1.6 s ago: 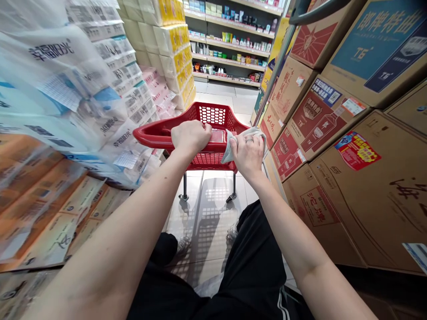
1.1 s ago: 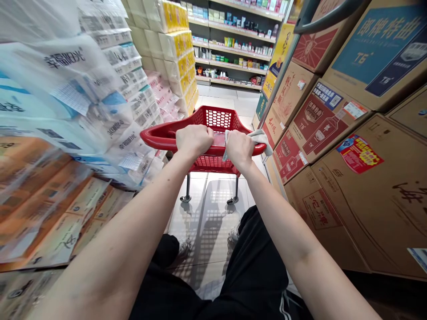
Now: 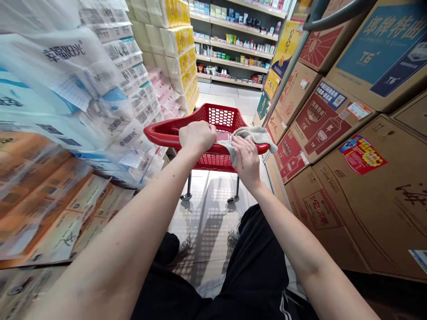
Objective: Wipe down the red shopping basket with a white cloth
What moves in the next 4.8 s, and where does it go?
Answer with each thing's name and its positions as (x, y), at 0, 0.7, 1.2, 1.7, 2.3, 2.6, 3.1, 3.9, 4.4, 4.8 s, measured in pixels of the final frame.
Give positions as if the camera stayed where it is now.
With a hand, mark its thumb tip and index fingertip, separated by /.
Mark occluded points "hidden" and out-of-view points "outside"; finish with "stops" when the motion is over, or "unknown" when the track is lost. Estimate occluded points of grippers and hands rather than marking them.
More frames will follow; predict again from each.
red shopping basket cart: (213, 140) (207, 140) (205, 142) (206, 140) (201, 141) (201, 141) (205, 141) (202, 142) stops
white cloth: (250, 138) (244, 148) (250, 148) (249, 144) (224, 152) (220, 151) (218, 162) (223, 146) (214, 141) (209, 156)
left hand: (211, 125)/(207, 132) (209, 128)/(208, 135) (203, 131)/(193, 147) (204, 131)/(194, 146) (200, 132)/(195, 145) (199, 132)/(195, 144) (198, 132)/(193, 144) (194, 141)/(184, 149) (192, 139)/(185, 147) (194, 140)/(188, 148)
right hand: (238, 149)/(230, 143) (228, 132)/(234, 145) (234, 141)/(242, 148) (233, 125)/(235, 138) (208, 133)/(215, 137) (213, 130)/(224, 131) (211, 131)/(219, 138) (221, 126)/(223, 133) (210, 144)/(212, 141) (195, 134)/(202, 135)

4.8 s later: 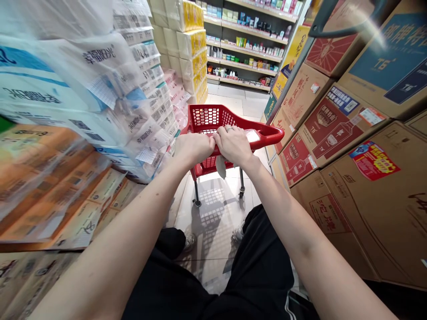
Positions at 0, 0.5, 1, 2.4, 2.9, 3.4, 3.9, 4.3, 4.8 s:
white cloth: (225, 155) (231, 139) (225, 147) (245, 145) (252, 147) (247, 148) (235, 149) (237, 145) (235, 141)
left hand: (212, 138)/(205, 146) (211, 135)/(205, 143) (212, 135)/(206, 142) (217, 134)/(211, 141) (213, 133)/(207, 140) (213, 134)/(207, 141) (215, 135)/(209, 143) (220, 135)/(214, 143) (220, 133)/(213, 141)
right hand: (214, 133)/(219, 134) (235, 141)/(231, 141) (222, 133)/(226, 132) (242, 123)/(242, 132) (244, 125)/(245, 131) (238, 125)/(238, 133) (231, 132)/(232, 129) (239, 128)/(236, 130) (231, 138)/(233, 127)

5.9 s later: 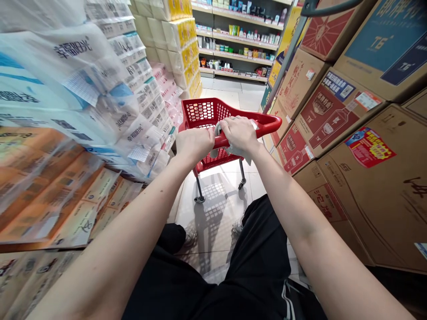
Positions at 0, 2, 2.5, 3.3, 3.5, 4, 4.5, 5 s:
white cloth: (232, 144) (220, 148) (225, 150) (229, 155) (228, 157) (230, 157) (233, 159) (241, 156)
right hand: (220, 120)/(223, 127) (218, 142)/(215, 137) (224, 136)/(222, 139) (217, 127)/(222, 136) (213, 128)/(220, 137) (218, 130)/(224, 140) (223, 127)/(229, 138) (230, 133)/(230, 143)

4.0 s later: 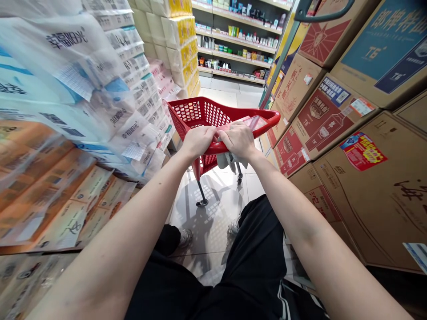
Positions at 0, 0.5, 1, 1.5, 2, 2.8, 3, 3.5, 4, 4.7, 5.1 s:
red shopping basket cart: (210, 132) (209, 132) (210, 134) (209, 137) (208, 138) (205, 138) stops
white cloth: (230, 157) (233, 159) (241, 157) (244, 160) (244, 169) (239, 172) (241, 171) (240, 168) (239, 174) (242, 164) (243, 161)
left hand: (213, 128)/(217, 141) (218, 130)/(221, 136) (214, 128)/(221, 137) (222, 135)/(225, 142) (221, 134)/(226, 140) (223, 136)/(225, 144) (225, 136)/(227, 144) (226, 136)/(225, 145) (224, 136)/(224, 145) (225, 135)/(226, 143) (225, 137)/(227, 142)
right hand: (219, 131)/(224, 140) (224, 128)/(229, 138) (231, 134)/(231, 144) (241, 132)/(243, 145) (235, 141)/(238, 152) (228, 143)/(234, 151) (232, 143)/(238, 151) (235, 139)/(238, 148) (229, 140)/(232, 148) (232, 146)/(234, 149) (239, 146)/(236, 146)

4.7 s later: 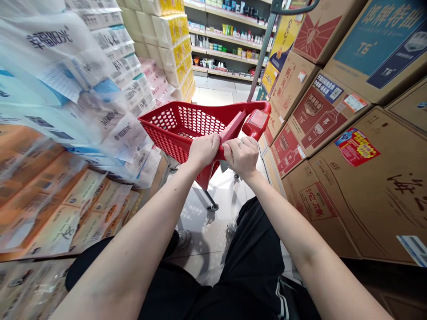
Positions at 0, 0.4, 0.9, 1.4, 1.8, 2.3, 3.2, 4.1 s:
white cloth: (236, 164) (236, 160) (238, 156) (245, 160) (247, 160) (249, 162) (242, 160) (249, 157)
left hand: (217, 135)/(220, 143) (218, 136)/(221, 142) (221, 136)/(221, 145) (224, 135)/(222, 140) (227, 137)/(223, 138) (225, 137)/(221, 137) (220, 137)/(221, 138) (226, 140)/(222, 150)
right hand: (224, 146)/(227, 148) (232, 145)/(230, 145) (234, 148)/(234, 146) (243, 134)/(239, 139) (240, 132)/(238, 140) (232, 136)/(237, 144) (228, 139)/(230, 145) (234, 142)/(238, 146)

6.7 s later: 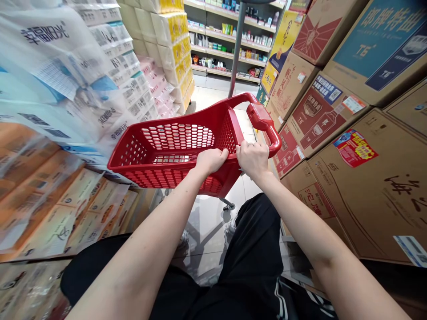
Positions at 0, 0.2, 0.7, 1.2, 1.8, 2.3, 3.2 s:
white cloth: (254, 162) (254, 172) (255, 170) (258, 169) (249, 167) (249, 166) (239, 165)
left hand: (226, 150)/(221, 162) (226, 150)/(221, 162) (227, 152)/(221, 164) (229, 154)/(223, 161) (228, 151)/(223, 162) (220, 153)/(215, 163) (216, 153)/(213, 159)
right hand: (239, 147)/(245, 150) (238, 145)/(244, 148) (238, 147)/(244, 149) (246, 145)/(248, 149) (242, 139)/(246, 143) (240, 138)/(245, 146) (235, 146)/(240, 148)

